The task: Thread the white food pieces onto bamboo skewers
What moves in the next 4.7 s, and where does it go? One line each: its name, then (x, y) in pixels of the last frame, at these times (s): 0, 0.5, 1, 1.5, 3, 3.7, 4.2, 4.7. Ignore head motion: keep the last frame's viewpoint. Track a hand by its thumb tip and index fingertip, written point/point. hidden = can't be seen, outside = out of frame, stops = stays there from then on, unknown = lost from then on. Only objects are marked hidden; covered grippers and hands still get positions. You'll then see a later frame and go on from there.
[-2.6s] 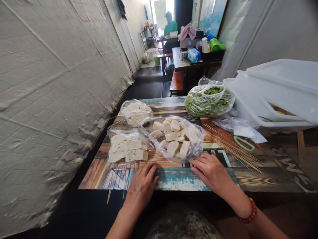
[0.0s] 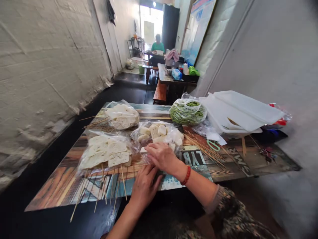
scissors with mint green handles: (213, 144) (213, 144) (213, 144) (213, 144) (213, 144) (213, 144) (213, 144) (218, 149)
flat white bun slice: hidden hidden hidden (164, 151) (157, 157) (163, 157) (160, 161) (161, 165)
white paper tissue: (216, 137) (216, 137) (216, 137) (216, 137) (216, 137) (216, 137) (216, 137) (223, 139)
left hand: (161, 174)/(162, 167) (167, 176)/(168, 168) (168, 163)/(169, 154) (162, 160)/(164, 154) (161, 160)/(158, 153) (161, 157)/(158, 149) (158, 161)/(156, 154) (157, 166)/(158, 158)
right hand: (151, 154)/(146, 150) (184, 161)/(184, 162) (178, 159)/(177, 147) (176, 150)/(173, 145) (169, 156)/(165, 148) (193, 156)/(191, 148) (217, 146)/(212, 141) (218, 149)/(217, 144)

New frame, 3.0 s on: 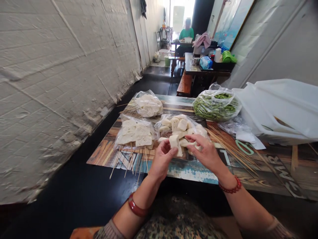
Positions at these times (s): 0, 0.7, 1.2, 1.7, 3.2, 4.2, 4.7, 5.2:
scissors with mint green handles: (244, 147) (244, 147) (241, 143) (246, 149) (203, 179) stops
flat white bun slice: (175, 144) (180, 145) (177, 148) (178, 153) (175, 152) stops
white paper tissue: (249, 139) (249, 139) (249, 139) (257, 138) (252, 150) stops
left hand: (178, 148)/(175, 141) (179, 145)/(176, 138) (175, 148)/(174, 142) (174, 153)/(175, 145) (176, 156)/(171, 145) (177, 158)/(171, 148) (175, 157)/(169, 147) (175, 157)/(169, 149)
right hand: (187, 146)/(183, 138) (213, 151)/(212, 141) (245, 145)/(240, 139) (246, 149)/(246, 144) (207, 202)/(198, 166) (205, 200)/(196, 163) (204, 202)/(195, 163) (203, 194)/(195, 166)

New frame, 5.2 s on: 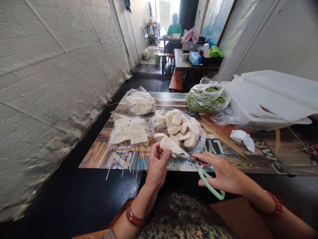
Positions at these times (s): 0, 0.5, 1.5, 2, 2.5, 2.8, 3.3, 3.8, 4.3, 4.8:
scissors with mint green handles: (199, 167) (200, 167) (199, 167) (201, 164) (198, 161) (199, 161) (200, 163) (202, 162) (199, 160) (199, 158)
flat white bun slice: (170, 145) (170, 146) (173, 144) (177, 143) (180, 144) (181, 144) (183, 144) (184, 147) (183, 148) (182, 148)
left hand: (171, 150)/(165, 144) (172, 150)/(167, 146) (175, 148)/(169, 143) (180, 148)/(172, 141) (181, 148)/(176, 145) (183, 147)/(177, 145) (182, 145)/(177, 139) (179, 144)/(178, 142) (179, 146)/(176, 145) (177, 144)/(175, 147)
right hand: (200, 183)/(191, 157) (200, 174)/(192, 160) (201, 179)/(192, 156) (203, 177)/(195, 153) (198, 175)/(191, 152) (198, 170)/(191, 155) (200, 168)/(194, 156) (202, 174)/(193, 152) (200, 173)/(192, 151) (198, 166)/(192, 154)

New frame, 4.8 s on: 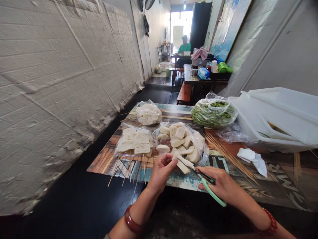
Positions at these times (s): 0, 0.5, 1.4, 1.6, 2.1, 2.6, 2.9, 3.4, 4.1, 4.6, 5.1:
scissors with mint green handles: (201, 176) (201, 175) (199, 175) (198, 175) (199, 176) (199, 177) (197, 179) (197, 177) (195, 137) (209, 133) (210, 134)
flat white bun slice: (182, 163) (184, 163) (181, 166) (179, 165) (178, 167) (174, 168) (174, 168) (175, 170) (173, 172) stops
left hand: (178, 159)/(176, 161) (179, 159)/(178, 159) (178, 159)/(176, 161) (176, 159)/(174, 160) (175, 159)/(174, 159) (175, 164)/(172, 162) (175, 165)/(172, 163) (175, 166)/(173, 165) (165, 170)/(168, 164) (164, 148)/(168, 145) (163, 155)/(166, 152)
right hand: (199, 185)/(194, 170) (200, 188)/(193, 167) (195, 183)/(191, 170) (193, 182)/(189, 173) (197, 187)/(190, 170) (198, 189)/(192, 179) (195, 190)/(190, 180) (191, 184)/(190, 183) (200, 141)/(188, 138) (215, 137)/(198, 135) (215, 138)/(198, 134)

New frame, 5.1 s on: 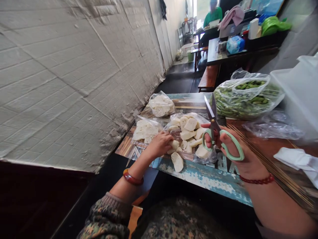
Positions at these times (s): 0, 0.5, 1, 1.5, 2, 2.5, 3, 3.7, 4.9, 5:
scissors with mint green handles: (216, 127) (205, 136) (195, 154) (214, 128) (215, 126) (215, 127) (203, 138) (198, 148) (196, 149) (195, 148)
small oval white bun slice: (174, 144) (170, 130) (164, 130) (174, 141) hidden hidden hidden hidden hidden hidden
thick white bun piece: (190, 124) (190, 124) (190, 124) (190, 124) (190, 123) (180, 125) (186, 129) (167, 129) (169, 127) (169, 127)
left hand: (170, 146)/(173, 143) (168, 132)/(170, 127) (161, 132)/(162, 128) (172, 145)/(176, 137) (192, 129)/(189, 123) (179, 125)/(183, 128) (185, 129)/(191, 128) (168, 133)/(168, 123) stops
right hand: (221, 133)/(202, 127) (210, 145)/(193, 136) (189, 166)/(184, 152) (205, 136)/(203, 124) (207, 132)/(203, 121) (207, 133)/(203, 123) (196, 145)/(195, 132) (193, 158)/(189, 138) (191, 161)/(187, 142) (190, 163)/(187, 140)

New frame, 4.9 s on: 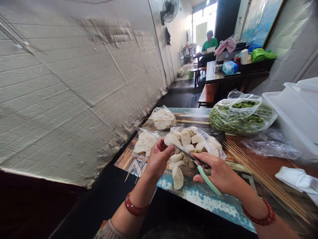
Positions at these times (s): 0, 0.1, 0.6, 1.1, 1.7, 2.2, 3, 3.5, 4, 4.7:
thick white bun piece: (172, 141) (173, 141) (175, 141) (168, 140) (169, 143) (175, 146) (170, 147) (173, 148) (175, 150) (169, 152)
left hand: (174, 148)/(172, 140) (174, 147)/(172, 140) (174, 147)/(171, 140) (173, 148)/(169, 141) (169, 145)/(168, 141) (174, 147)/(173, 144) (173, 146)/(170, 147) (175, 148)/(173, 148) (179, 150)/(175, 151) (171, 150)/(172, 144)
right hand: (193, 178)/(189, 156) (192, 179)/(189, 155) (192, 180)/(189, 157) (192, 172)/(189, 160) (191, 176)/(189, 155) (191, 180)/(188, 154) (190, 172)/(186, 160) (188, 178)/(187, 158) (189, 174)/(186, 160) (191, 170)/(187, 160)

